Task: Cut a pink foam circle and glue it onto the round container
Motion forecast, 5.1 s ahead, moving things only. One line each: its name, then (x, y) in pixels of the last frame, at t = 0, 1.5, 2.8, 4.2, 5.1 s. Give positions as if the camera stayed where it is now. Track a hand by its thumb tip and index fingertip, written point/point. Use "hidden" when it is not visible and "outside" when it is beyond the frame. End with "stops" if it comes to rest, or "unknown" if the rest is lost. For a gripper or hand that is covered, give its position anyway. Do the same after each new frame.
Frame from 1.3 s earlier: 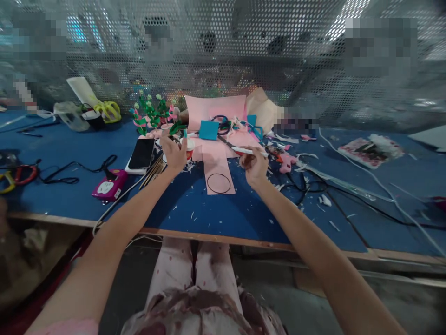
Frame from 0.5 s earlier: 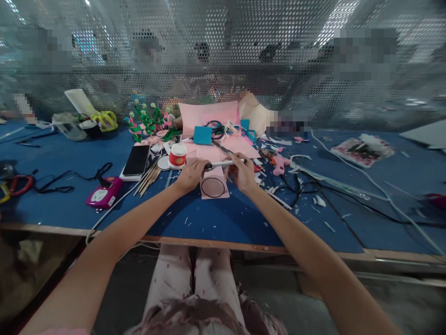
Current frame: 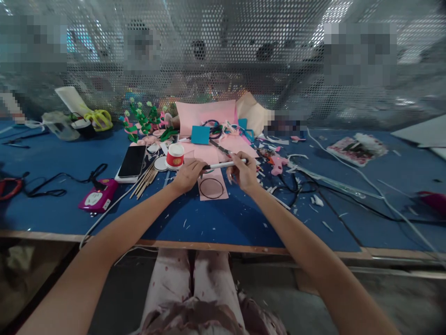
blue-handled scissors: (214, 128) (214, 128) (207, 131) (234, 103) (238, 166)
white marker pen: (224, 165) hidden hidden hidden (185, 162)
left hand: (205, 170)/(207, 167) (201, 166)/(190, 155) (216, 190)/(215, 173) (200, 172)/(200, 160) (210, 188)/(199, 163)
right hand: (232, 154)/(237, 164) (234, 164)/(241, 154) (200, 120)/(202, 122) (228, 101)/(227, 99) (244, 151)/(228, 168)

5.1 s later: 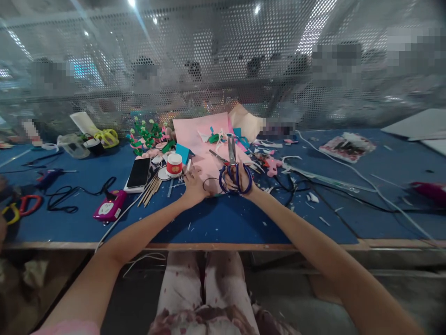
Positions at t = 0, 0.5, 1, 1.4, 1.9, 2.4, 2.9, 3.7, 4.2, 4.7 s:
pink foam piece with drawn circle: (211, 181) (214, 178) (208, 139) (201, 136) (200, 133) (204, 138) (205, 140) (206, 143) stops
blue-handled scissors: (233, 170) (240, 172) (235, 176) (232, 174) (230, 176) stops
left hand: (211, 193)/(199, 171) (216, 188)/(211, 172) (203, 158)/(202, 135) (200, 149)/(198, 127) (198, 150)/(197, 122) (202, 155)/(205, 130) (199, 156)/(205, 132) (203, 157)/(207, 133) (206, 159)/(211, 134) (207, 159)/(211, 133)
right hand: (238, 157)/(226, 173) (246, 155)/(236, 177) (240, 163)/(228, 184) (236, 173)/(228, 183) (232, 177)/(229, 186) (229, 178)/(229, 186) (228, 178)/(230, 187) (230, 179)/(229, 186) (227, 176)/(229, 185) (227, 175)/(230, 183)

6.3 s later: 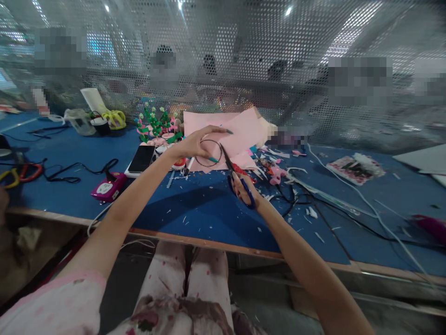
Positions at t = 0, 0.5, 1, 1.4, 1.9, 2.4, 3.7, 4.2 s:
pink foam piece with drawn circle: (220, 142) (221, 149) (220, 154) (218, 155) (218, 158) (217, 162) (219, 166) (215, 150)
left hand: (216, 160)/(227, 133) (212, 161)/(230, 140) (211, 165)/(231, 146) (212, 163)/(227, 145) (215, 160)/(225, 145) (213, 163)/(227, 149) (216, 169)/(230, 156) (213, 155)/(218, 127)
right hand: (232, 175)/(231, 184) (230, 177)/(227, 183) (228, 177)/(232, 188) (233, 177)/(230, 188) (232, 178)/(230, 187) (234, 178)/(235, 190) (234, 180)/(230, 192) (245, 168)/(234, 181)

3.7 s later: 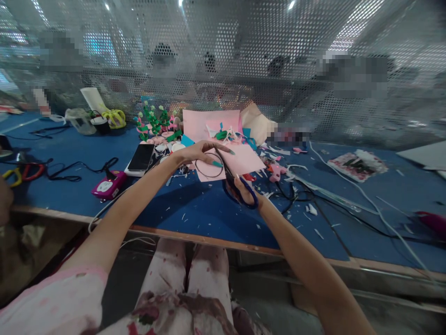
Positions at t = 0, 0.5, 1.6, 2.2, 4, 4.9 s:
pink foam piece with drawn circle: (217, 164) (214, 147) (211, 152) (211, 154) (208, 156) (207, 158)
blue-handled scissors: (233, 181) (240, 171) (235, 173) stops
left hand: (214, 166)/(229, 153) (212, 152)/(217, 125) (217, 149)/(215, 136) (215, 152)/(216, 138) (213, 153)/(214, 141) (213, 155)/(220, 146)
right hand: (232, 177)/(229, 190) (243, 165)/(233, 178) (234, 174)/(232, 182) (231, 174)/(230, 180) (231, 175)/(230, 180) (228, 175)/(232, 182)

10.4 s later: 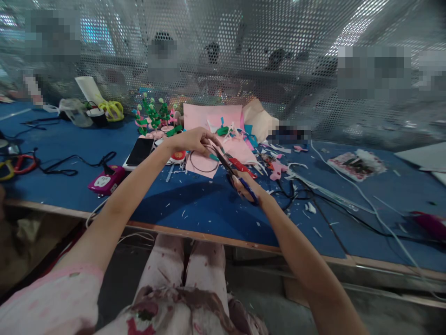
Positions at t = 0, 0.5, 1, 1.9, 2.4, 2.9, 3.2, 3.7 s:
pink foam piece with drawn circle: (203, 162) (215, 150) (220, 143) (221, 144) (221, 143) (221, 142) stops
left hand: (209, 157)/(222, 151) (217, 149)/(217, 141) (226, 144)/(214, 142) (230, 147)/(214, 144) (229, 148)/(219, 143) (228, 148)/(218, 143) (229, 148)/(219, 142) (228, 144)/(217, 140)

